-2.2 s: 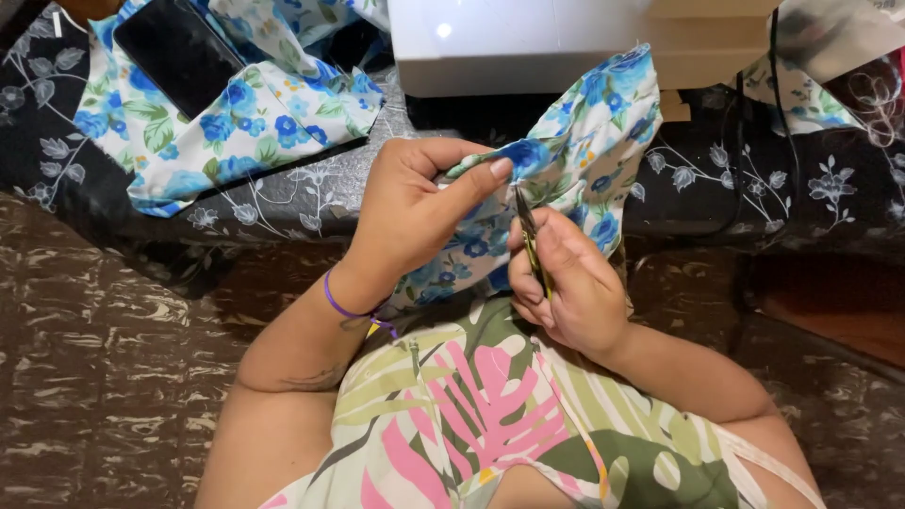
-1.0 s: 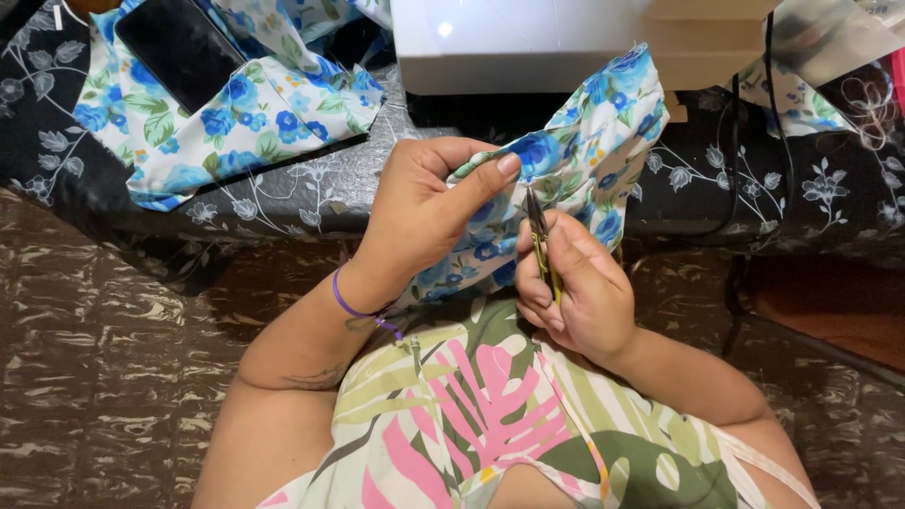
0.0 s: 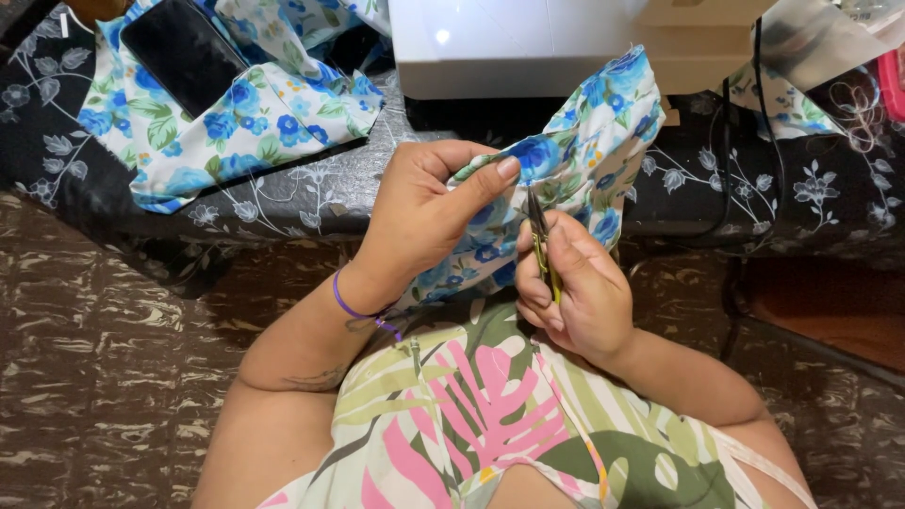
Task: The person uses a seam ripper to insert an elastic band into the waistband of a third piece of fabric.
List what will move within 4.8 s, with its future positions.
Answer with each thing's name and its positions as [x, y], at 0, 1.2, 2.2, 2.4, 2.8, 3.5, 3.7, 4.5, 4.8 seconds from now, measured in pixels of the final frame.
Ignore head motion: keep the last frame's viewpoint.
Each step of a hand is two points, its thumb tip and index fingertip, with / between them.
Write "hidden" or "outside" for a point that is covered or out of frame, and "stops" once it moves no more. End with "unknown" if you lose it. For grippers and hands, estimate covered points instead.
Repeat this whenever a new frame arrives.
right hand: [559, 225]/[518, 237] [568, 230]/[529, 246] [561, 233]/[523, 246] [563, 231]/[525, 241] [588, 221]/[544, 233] [566, 228]/[528, 241] [588, 222]/[545, 236] [566, 227]/[526, 240] [578, 221]/[537, 234]

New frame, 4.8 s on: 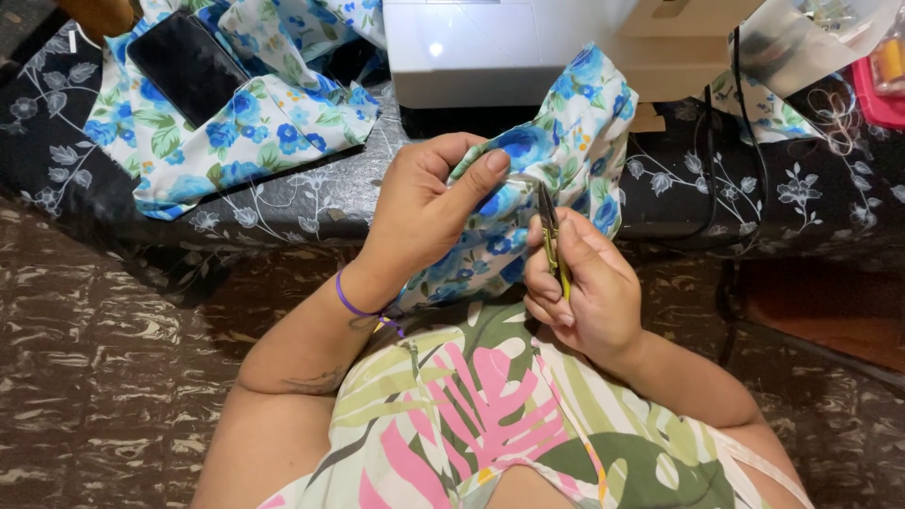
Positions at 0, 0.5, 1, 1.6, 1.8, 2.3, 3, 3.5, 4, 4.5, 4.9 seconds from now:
left hand: [504, 152]/[509, 164] [518, 175]/[507, 194] [512, 179]/[502, 197] [534, 153]/[497, 176] [546, 193]/[517, 178] [535, 174]/[529, 167] [539, 154]/[518, 173] [543, 150]/[527, 169] [545, 147]/[511, 176] [544, 150]/[528, 171] [546, 151]/[515, 180]
right hand: [569, 220]/[530, 234] [562, 224]/[524, 238] [570, 225]/[532, 239] [592, 177]/[581, 183] [599, 179]/[595, 198] [592, 170]/[596, 147] [583, 206]/[557, 240] stops

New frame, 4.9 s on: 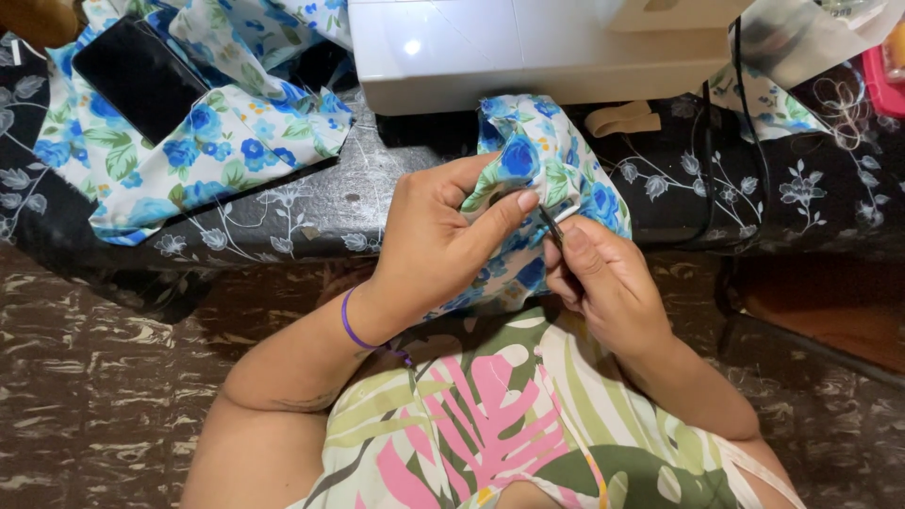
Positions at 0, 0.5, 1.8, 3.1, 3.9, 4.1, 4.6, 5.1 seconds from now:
left hand: [534, 190]/[502, 219] [530, 190]/[494, 222] [534, 193]/[492, 223] [528, 194]/[523, 204] [531, 191]/[533, 192] [535, 193]/[533, 193] [532, 196]/[530, 196] [535, 197]/[531, 204]
right hand: [573, 232]/[552, 266] [576, 228]/[555, 265] [571, 230]/[548, 266] [572, 193]/[570, 208] [595, 250]/[575, 273] [587, 246]/[570, 274] [581, 237]/[568, 272] [581, 228]/[572, 276]

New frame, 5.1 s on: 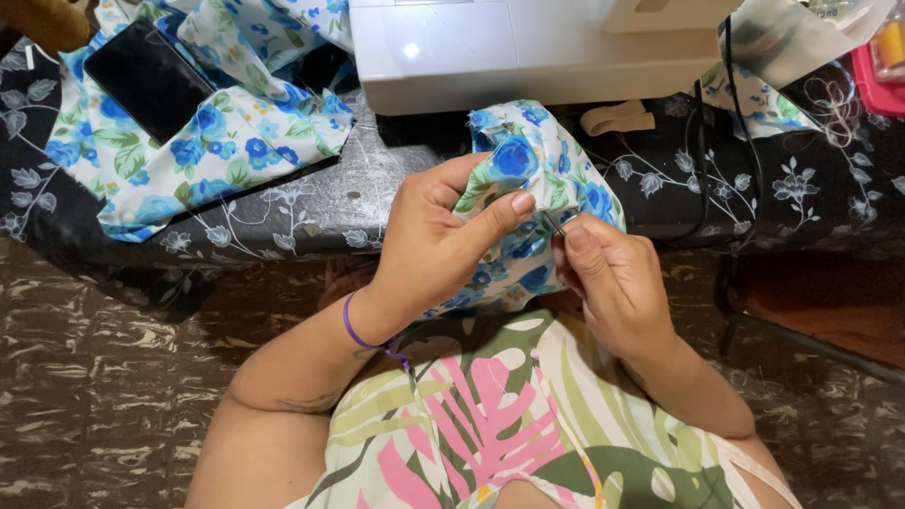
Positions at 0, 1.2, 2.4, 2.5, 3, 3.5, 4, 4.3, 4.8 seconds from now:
left hand: [532, 197]/[527, 204] [530, 193]/[522, 195] [529, 213]/[521, 180] [531, 212]/[526, 179] [533, 215]/[528, 184] [524, 202]/[528, 187] [524, 203]/[528, 192] [523, 197]/[515, 207] [529, 202]/[527, 190]
right hand: [577, 227]/[570, 275] [605, 241]/[579, 219] [619, 266]/[584, 245] [585, 262]/[568, 248] [574, 246]/[569, 246] [569, 222]/[555, 198] [555, 222]/[557, 202] [564, 254]/[557, 200] [554, 248]/[559, 207]

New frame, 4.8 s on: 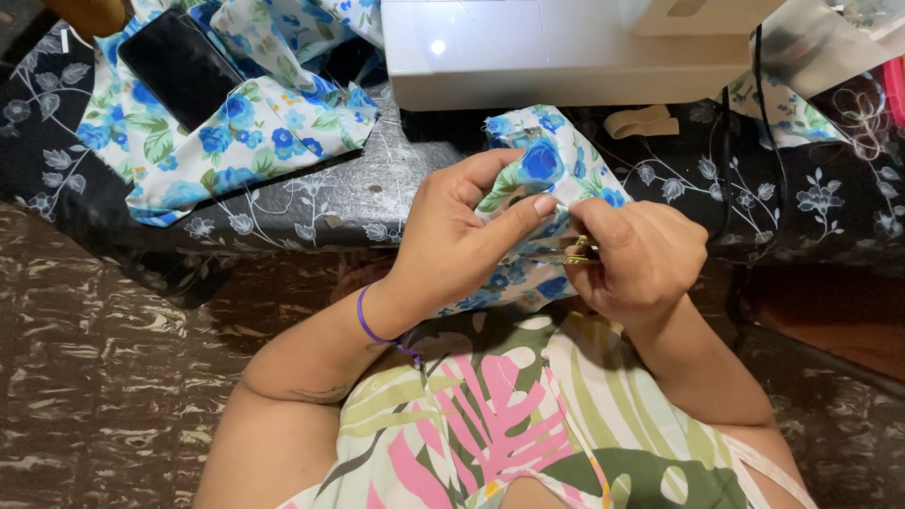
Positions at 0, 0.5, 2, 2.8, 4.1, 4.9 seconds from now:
left hand: [550, 196]/[548, 185] [547, 189]/[534, 195] [544, 186]/[527, 194] [538, 184]/[533, 182] [509, 141]/[505, 145] [506, 191]/[502, 188]
right hand: [572, 244]/[579, 204] [607, 197]/[604, 186] [583, 222]/[579, 205] [592, 220]/[577, 187] [584, 147]/[587, 157] [547, 168]/[548, 179]

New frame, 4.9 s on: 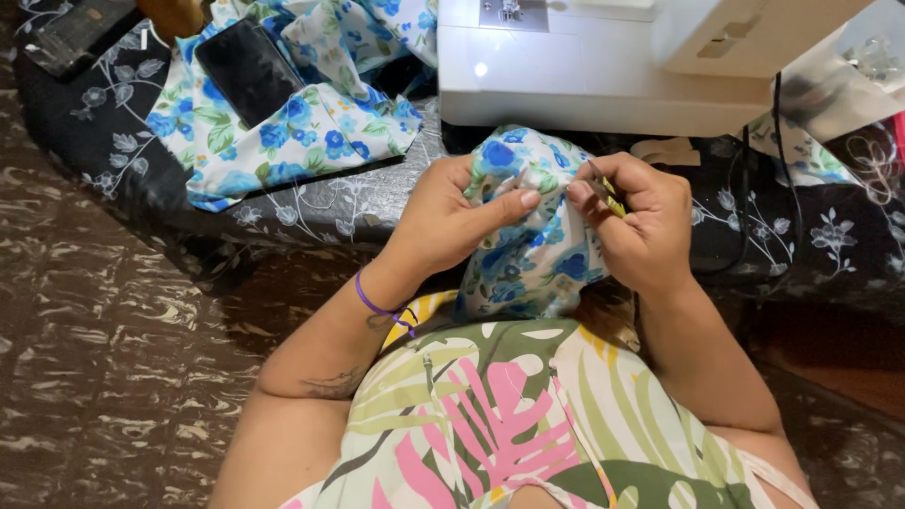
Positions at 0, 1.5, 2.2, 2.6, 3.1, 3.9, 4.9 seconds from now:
left hand: [534, 197]/[530, 194] [487, 230]/[484, 226] [466, 263]/[468, 267] [457, 262]/[458, 262] [464, 271]/[468, 273] [460, 267]/[465, 270] [497, 231]/[508, 225]
right hand: [573, 179]/[573, 190] [525, 207]/[590, 217] [502, 223]/[570, 249] [543, 216]/[587, 258] [515, 239]/[570, 229] [636, 153]/[646, 173] [520, 187]/[574, 187]

